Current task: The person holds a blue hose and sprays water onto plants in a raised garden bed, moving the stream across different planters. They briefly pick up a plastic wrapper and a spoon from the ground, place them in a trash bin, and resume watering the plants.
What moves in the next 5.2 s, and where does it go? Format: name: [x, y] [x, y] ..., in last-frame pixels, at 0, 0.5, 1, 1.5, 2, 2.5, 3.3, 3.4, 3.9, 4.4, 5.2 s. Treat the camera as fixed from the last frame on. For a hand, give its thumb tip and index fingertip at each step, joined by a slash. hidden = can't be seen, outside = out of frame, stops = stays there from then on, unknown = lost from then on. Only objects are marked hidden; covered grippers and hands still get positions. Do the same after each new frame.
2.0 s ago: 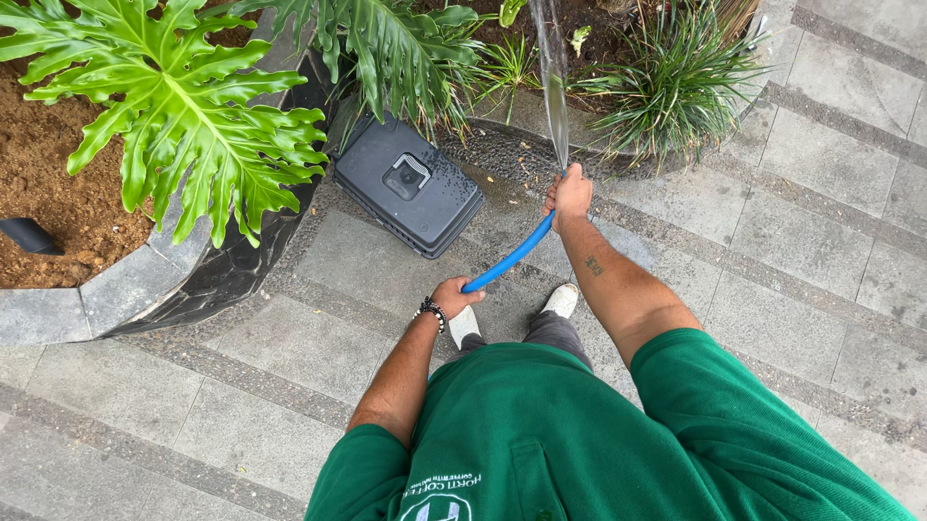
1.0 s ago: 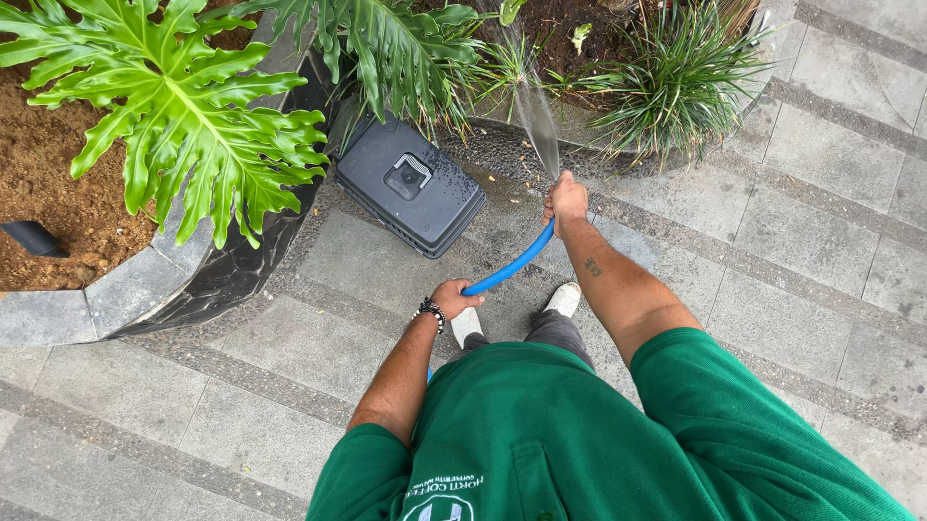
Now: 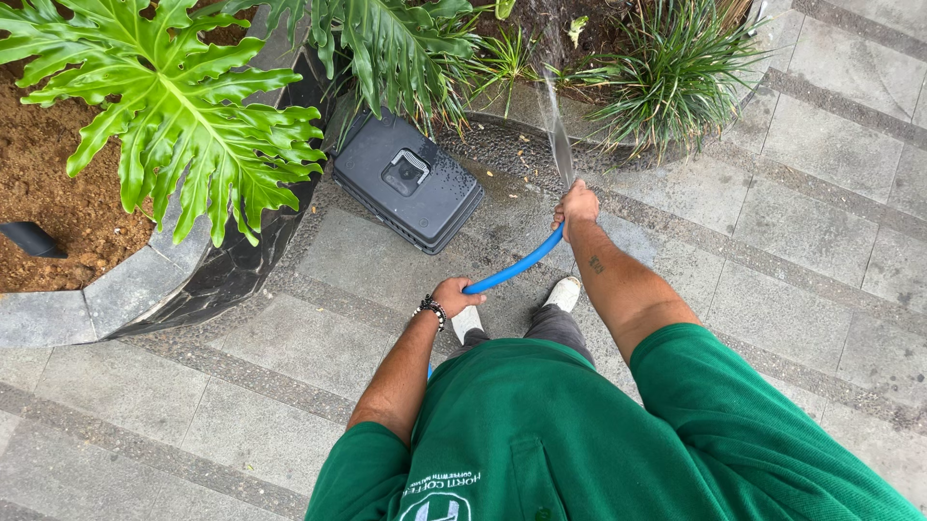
blue garden hose: [520, 266] [519, 266] [521, 268] [509, 256] [489, 248] [461, 237] [417, 231] [417, 232] [418, 226] [402, 235] [403, 229]
left hand: [485, 300]/[476, 295] [484, 298]/[476, 292] [485, 299]/[477, 294] [480, 290]/[470, 287] [459, 284]/[450, 282] [435, 276]/[427, 275] [388, 272]/[379, 273] [386, 270]/[377, 271] [388, 271]/[379, 269] [371, 278]/[367, 272] [374, 274]/[371, 271]
right hand: [580, 178]/[567, 198] [594, 185]/[576, 202] [599, 190]/[580, 206] [590, 174]/[572, 187] [574, 170]/[559, 181] [541, 162]/[526, 173] [502, 160]/[482, 171] [503, 162]/[482, 173] [501, 152]/[481, 163] [491, 161]/[471, 171] [491, 150]/[472, 161]

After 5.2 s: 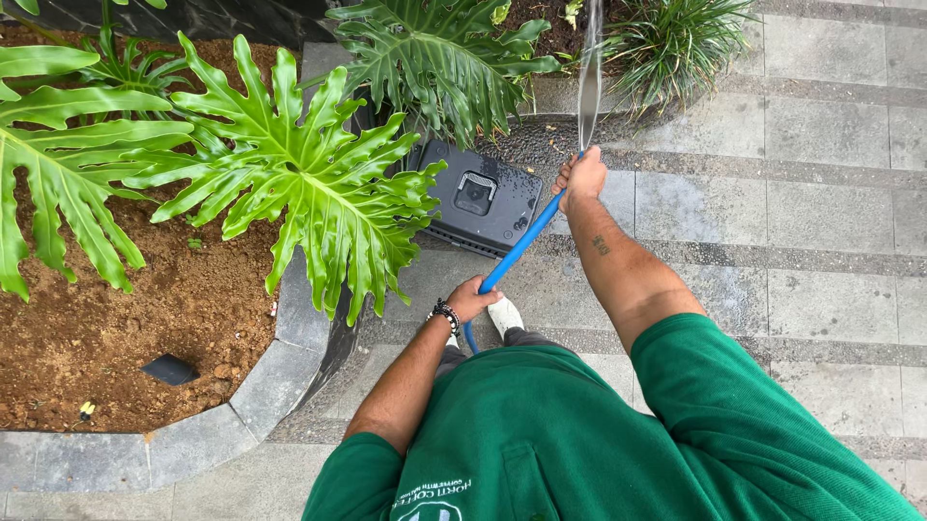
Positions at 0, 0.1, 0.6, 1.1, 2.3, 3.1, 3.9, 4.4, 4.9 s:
blue garden hose: [521, 246] [521, 246] [518, 245] [518, 244] [517, 243] [517, 244] [521, 252] [532, 279] [546, 299]
left hand: [502, 296]/[493, 294] [502, 295]/[493, 294] [499, 295]/[491, 292] [497, 295]/[490, 292] [496, 293]/[488, 292] [496, 296]/[489, 293] [496, 299]/[488, 297] [500, 313]/[490, 310] [509, 326]/[500, 322]
right hand: [591, 147]/[577, 163] [591, 148]/[576, 163] [589, 148]/[575, 164] [589, 151]/[574, 165] [587, 149]/[571, 162] [583, 150]/[569, 164] [591, 158]/[575, 176] [607, 197]/[592, 212] [638, 234]/[620, 245]

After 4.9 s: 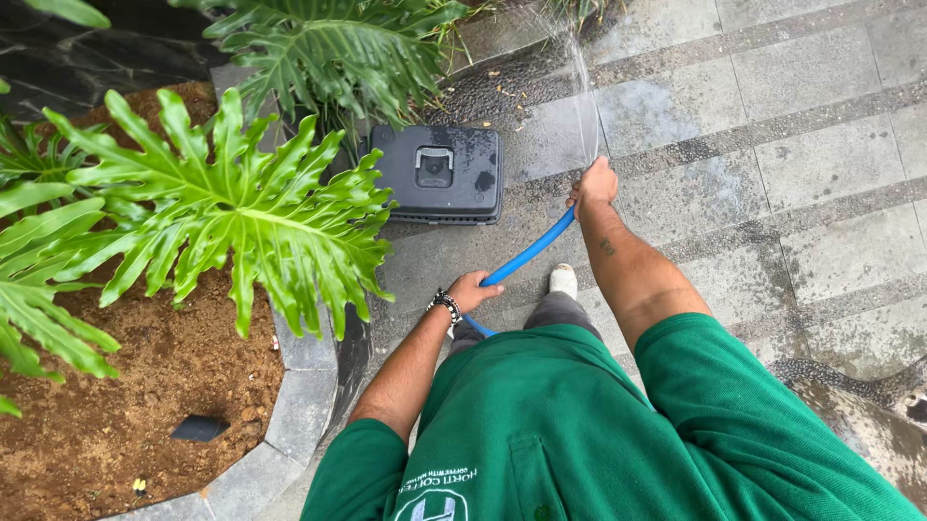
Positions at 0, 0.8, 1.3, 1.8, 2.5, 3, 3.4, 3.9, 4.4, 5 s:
blue garden hose: [532, 252] [653, 209] [678, 197] [680, 157] [702, 96] [734, 60] [732, 57] [732, 60] [731, 60] [735, 52]
left hand: [503, 289]/[495, 287] [611, 241]/[598, 236] [639, 233]/[626, 230] [647, 196]/[635, 195] [681, 141]/[663, 146] [715, 111]/[695, 117] [716, 109]/[697, 119] [717, 112]/[695, 120] [713, 113]/[695, 123] [718, 107]/[700, 113]
right hand: [603, 158]/[588, 175] [714, 114]/[708, 131] [740, 100]/[732, 118] [730, 60]/[725, 76] outside/[741, 4] outside outside outside outside outside

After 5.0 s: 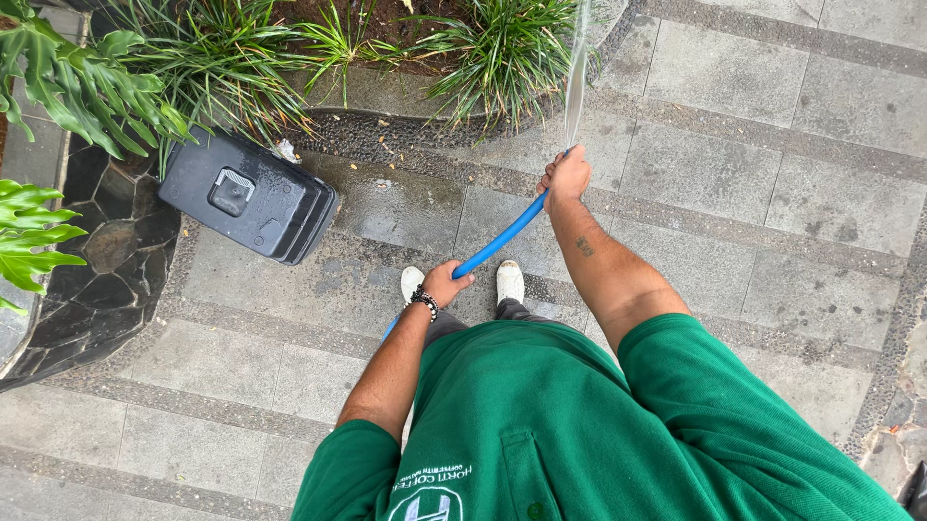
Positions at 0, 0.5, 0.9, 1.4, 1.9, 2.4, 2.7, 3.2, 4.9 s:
blue garden hose: [504, 237] [505, 237] [505, 237] [474, 241] [443, 239] [444, 233] [444, 234] [452, 244] [419, 99]
left hand: [475, 277]/[465, 273] [475, 277]/[466, 270] [476, 276]/[466, 269] [463, 279]/[456, 272] [449, 274]/[440, 270] [452, 268]/[442, 266] [452, 268]/[441, 265] [453, 274]/[445, 269] [413, 146]/[407, 153]
right hand: [576, 147]/[562, 163] [576, 148]/[561, 163] [576, 146]/[562, 163] [570, 152]/[556, 168] [557, 150]/[544, 165] [558, 138]/[545, 154] [558, 137]/[542, 152] [562, 150]/[546, 166] [521, 211]/[519, 218]

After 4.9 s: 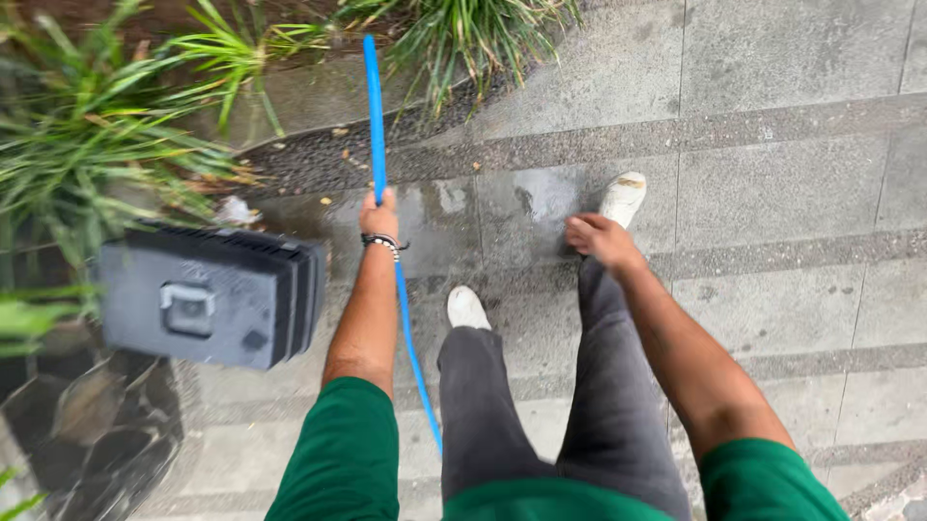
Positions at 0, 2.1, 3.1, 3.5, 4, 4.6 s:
left hand: [391, 172]/[386, 181] outside outside outside outside outside

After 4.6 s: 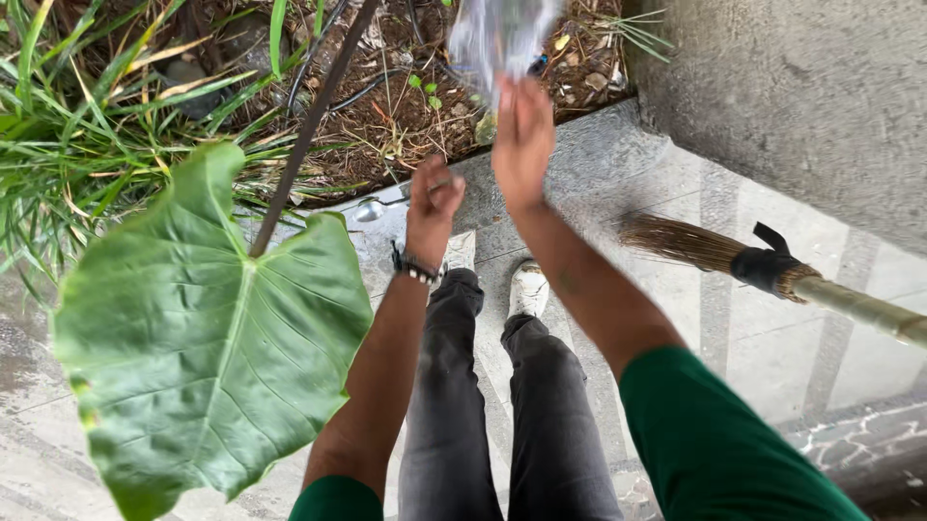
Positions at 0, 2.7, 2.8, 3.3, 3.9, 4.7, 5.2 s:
clear plastic wrapper: [501, 36] [503, 152] [515, 173] [547, 234] [509, 264] [535, 245] [513, 242]
dried plant stalk: hidden hidden [589, 78] [556, 209] [467, 248] [487, 269] [475, 228]
left hand: [456, 180]/[444, 164] [493, 210]/[475, 190] [497, 226]/[482, 209] [544, 226]/[510, 194] [482, 261]/[491, 257] [435, 250]/[396, 267] [524, 254]/[505, 229]
right hand: [511, 95]/[500, 82] [568, 18]/[587, 30] [573, 104]/[583, 114] [558, 260]/[559, 256] [536, 322]/[517, 264] [518, 228]/[511, 242] [509, 247]/[490, 228]

